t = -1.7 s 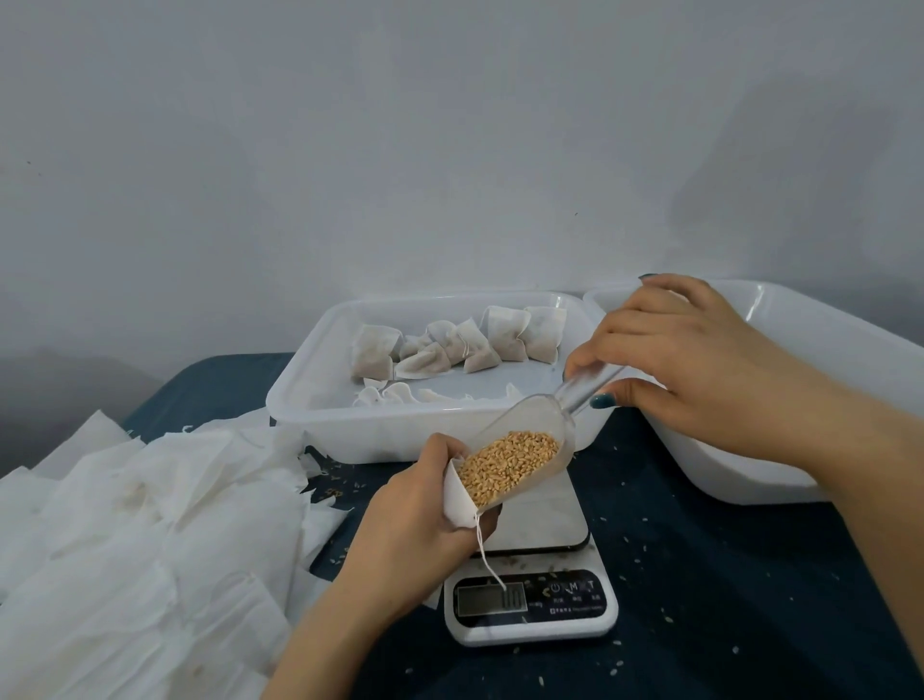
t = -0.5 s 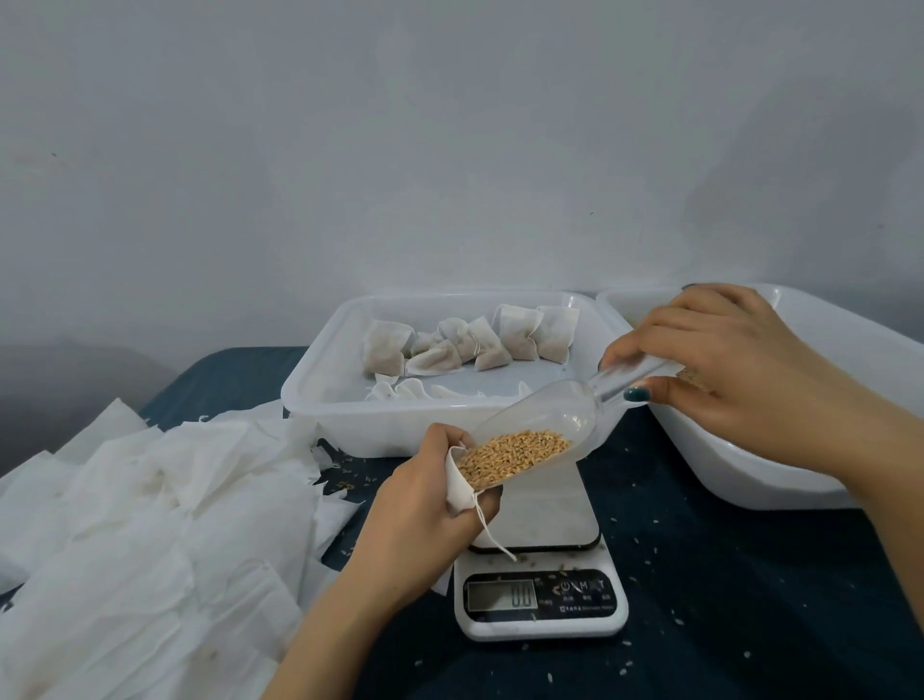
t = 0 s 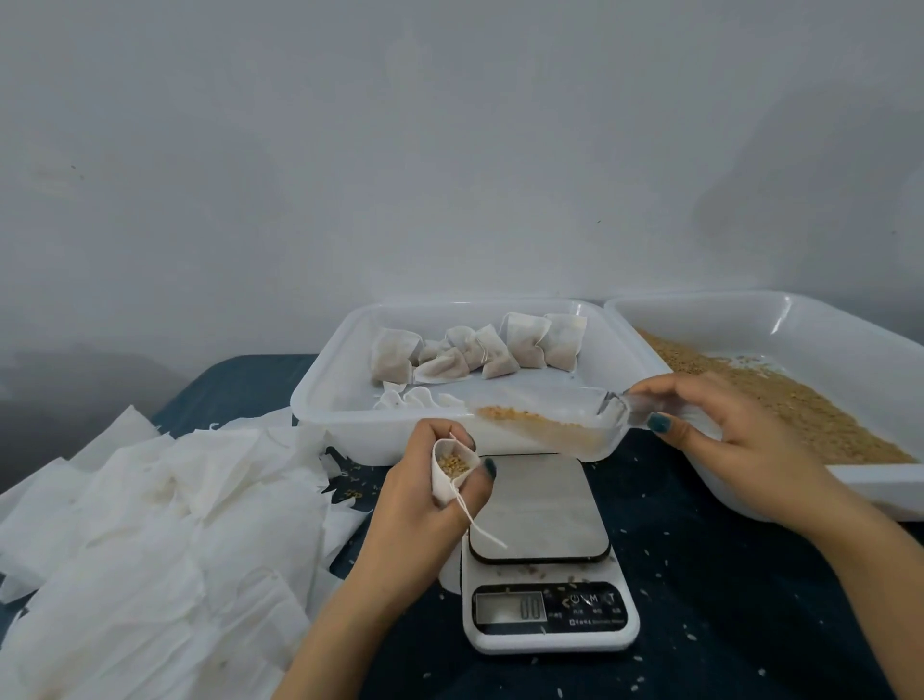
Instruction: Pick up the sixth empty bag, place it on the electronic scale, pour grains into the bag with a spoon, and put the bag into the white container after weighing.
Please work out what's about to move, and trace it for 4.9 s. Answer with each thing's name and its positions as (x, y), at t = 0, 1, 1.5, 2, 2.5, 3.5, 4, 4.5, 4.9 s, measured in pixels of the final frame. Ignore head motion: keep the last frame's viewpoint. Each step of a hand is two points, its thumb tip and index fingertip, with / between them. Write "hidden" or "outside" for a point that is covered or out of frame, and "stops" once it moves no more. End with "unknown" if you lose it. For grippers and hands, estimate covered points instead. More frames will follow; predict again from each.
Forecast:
clear plastic scoop: (556, 419) (687, 380) (722, 402) stops
white drawstring bag: (452, 479) (416, 468) (471, 472) (533, 464) (522, 486) (526, 490) (567, 443) (588, 394) (627, 396)
left hand: (491, 467)/(473, 458) (438, 432)/(429, 436) (439, 400)/(441, 407) (524, 436)/(514, 442) (514, 458)/(499, 437) (494, 447)/(484, 430) (564, 404)/(564, 401) (572, 390)/(568, 393) (563, 425)/(563, 416)
right hand: (656, 421)/(629, 395) (683, 386)/(673, 359) (468, 432)/(469, 427) (545, 406)/(540, 404) (571, 451)/(569, 446) (565, 454)/(572, 452) (597, 439)/(600, 437) stops

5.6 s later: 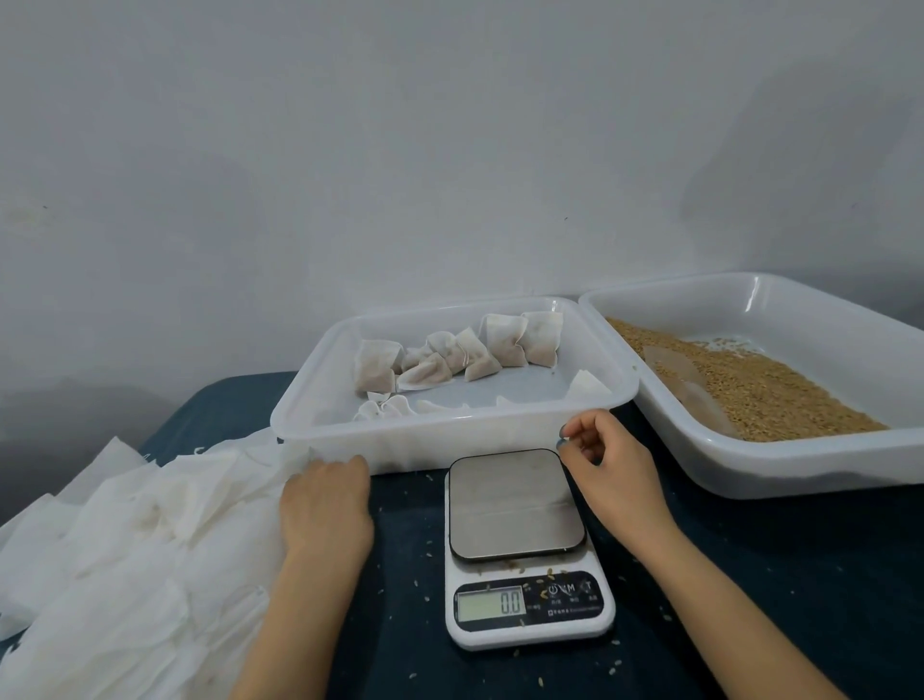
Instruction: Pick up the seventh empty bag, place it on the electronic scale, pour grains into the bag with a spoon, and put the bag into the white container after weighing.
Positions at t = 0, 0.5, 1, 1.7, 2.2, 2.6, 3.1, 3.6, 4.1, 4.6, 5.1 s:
white drawstring bag: hidden (429, 499) (464, 518) (475, 459) (469, 456) (468, 454) (462, 462) (465, 467) (467, 471) (473, 477) (483, 447)
left hand: (348, 491)/(362, 479) (410, 435)/(408, 434) (459, 439)/(459, 440) (473, 458)/(462, 446) (462, 449)/(457, 442) (459, 450)/(453, 441) (494, 468)/(479, 441) (490, 466)/(485, 462) (478, 458)/(477, 449) (481, 461)/(479, 453) (452, 444)/(462, 460)
right hand: (560, 447)/(562, 439) (556, 446)/(557, 438) (482, 473)/(462, 467) (519, 454)/(512, 439) (525, 460)/(517, 435) (521, 459)/(517, 434) (502, 479)/(512, 465) (504, 477)/(527, 470) (517, 468)/(505, 466) (501, 474)/(494, 460) (526, 439)/(526, 434)

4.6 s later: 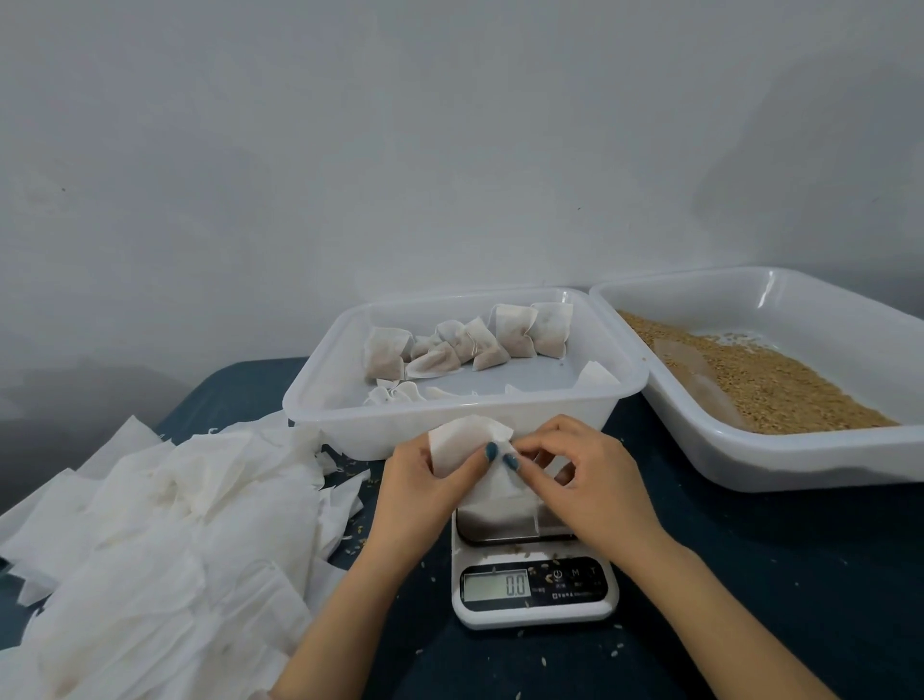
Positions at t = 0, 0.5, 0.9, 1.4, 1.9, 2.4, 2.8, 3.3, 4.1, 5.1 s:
clear plastic scoop: (697, 380) (697, 380) (697, 380) (697, 380) (697, 380) (697, 380) (697, 380) (697, 380) (690, 364) (709, 365)
white drawstring bag: (481, 462) (491, 433) (505, 438) (499, 463) (489, 454) (497, 454) (488, 462) (487, 473) (474, 443) (489, 456)
left hand: (489, 447)/(488, 439) (461, 429)/(470, 446) (471, 439)/(465, 458) (518, 494)/(488, 414) (491, 482)/(480, 441) (501, 478)/(488, 455) (505, 480)/(502, 457) (510, 498)/(502, 440) (484, 469)/(473, 424) (497, 489)/(488, 433)
right hand: (509, 459)/(502, 446) (534, 426)/(535, 422) (537, 426)/(534, 443) (494, 478)/(496, 441) (555, 421)/(532, 433) (530, 431)/(527, 425) (490, 514)/(498, 455) (520, 475)/(501, 449) (702, 382)/(731, 404) (727, 370)/(702, 360)

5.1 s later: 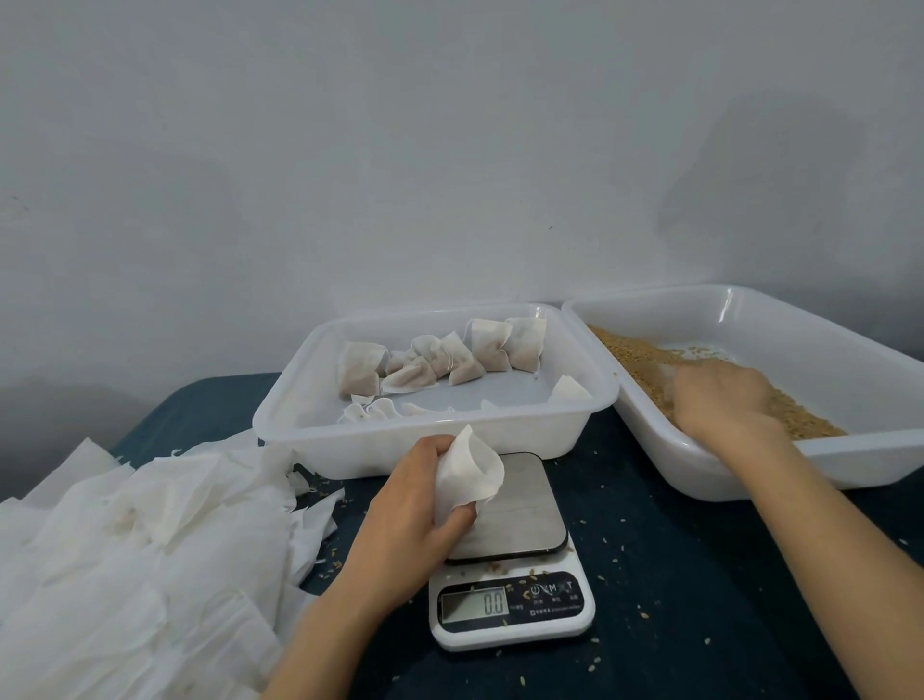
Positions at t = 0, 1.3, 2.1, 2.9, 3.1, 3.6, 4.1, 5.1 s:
clear plastic scoop: (676, 380) (542, 369) (523, 431) (514, 431) (512, 430) (515, 422) (507, 421) (664, 396)
white drawstring bag: (466, 473) (440, 458) (452, 494) (458, 498) (456, 497) (449, 490) (430, 473) (416, 468)
left hand: (474, 507)/(465, 450) (451, 485)/(453, 462) (480, 516)/(465, 466) (483, 518)/(477, 476) (482, 515)/(476, 473) (477, 504)/(469, 464) (456, 484)/(447, 460) (444, 480)/(428, 449)
right hand: (692, 384)/(668, 374) (596, 374)/(587, 356) (575, 407)/(552, 380) (565, 399)/(544, 372) (565, 395)/(544, 365) (574, 378)/(554, 361) (574, 416)/(562, 394) (519, 406)/(510, 400)

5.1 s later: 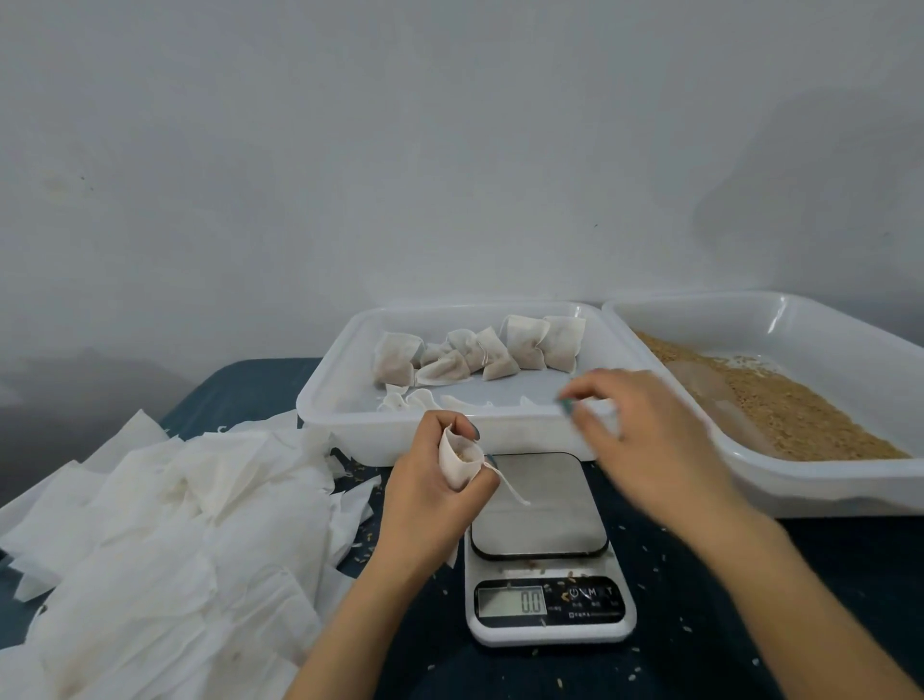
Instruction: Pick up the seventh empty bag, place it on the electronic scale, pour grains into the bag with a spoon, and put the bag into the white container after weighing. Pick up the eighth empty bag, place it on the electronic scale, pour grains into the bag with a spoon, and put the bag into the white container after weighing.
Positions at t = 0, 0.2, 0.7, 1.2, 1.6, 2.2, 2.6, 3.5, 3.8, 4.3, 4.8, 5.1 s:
white drawstring bag: (459, 460) (451, 457) (481, 463) (520, 495) (516, 500) (516, 500) (519, 498) hidden hidden hidden hidden hidden
white drawstring bag: hidden hidden hidden hidden hidden hidden hidden hidden hidden hidden (443, 462) (486, 450)
left hand: (489, 474)/(473, 442) (480, 477)/(466, 439) (514, 461)/(478, 408) (503, 464)/(502, 466) (477, 458)/(473, 437) (465, 459)/(465, 437) (501, 470)/(495, 451) (356, 387)/(345, 406) (334, 396)/(325, 405) (313, 496)/(319, 502) (415, 406)/(410, 412) (435, 452)/(460, 439)
right hand: (569, 404)/(558, 398) (449, 473)/(456, 457) (488, 426)/(495, 429) (531, 441)/(532, 430) (565, 455)/(561, 451) (572, 454)/(568, 454) (568, 453)/(564, 452) (564, 454)/(560, 461) (563, 457)/(560, 463) (563, 457)/(559, 464) (546, 462)/(541, 470) (520, 502)/(504, 475)

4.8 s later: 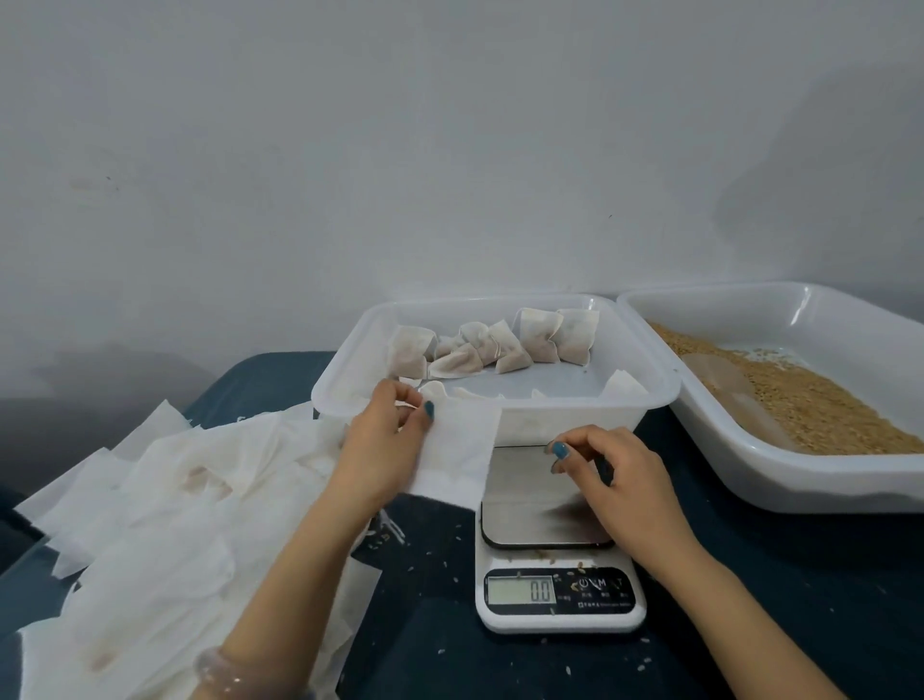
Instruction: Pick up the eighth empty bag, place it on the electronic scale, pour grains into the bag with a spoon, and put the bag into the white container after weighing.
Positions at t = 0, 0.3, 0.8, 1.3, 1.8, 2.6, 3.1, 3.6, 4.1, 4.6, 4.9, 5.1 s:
white drawstring bag: (453, 452) (496, 441) (513, 432) (496, 429) (502, 429) (498, 434) (498, 435) (501, 428) (522, 461) (518, 466) (519, 473) (518, 477)
left hand: (425, 397)/(421, 402) (445, 442)/(470, 430) (537, 468)/(536, 438) (524, 455)/(515, 427) (525, 460)/(524, 435) (522, 451)/(524, 451) (523, 450)/(525, 451) (521, 451)/(518, 447) (514, 447)/(515, 449) (514, 453)/(500, 461) (512, 455)/(499, 466) (504, 457)/(498, 467)
right hand: (556, 453)/(551, 461) (527, 491)/(513, 465) (551, 450)/(540, 457) (546, 453)/(537, 440) (544, 459)/(545, 427) (540, 460)/(578, 469) (547, 452)/(576, 460) (549, 464)/(528, 446) (521, 487)/(534, 481) (527, 472)/(534, 461) (536, 469)/(533, 468) (541, 469)/(529, 460)

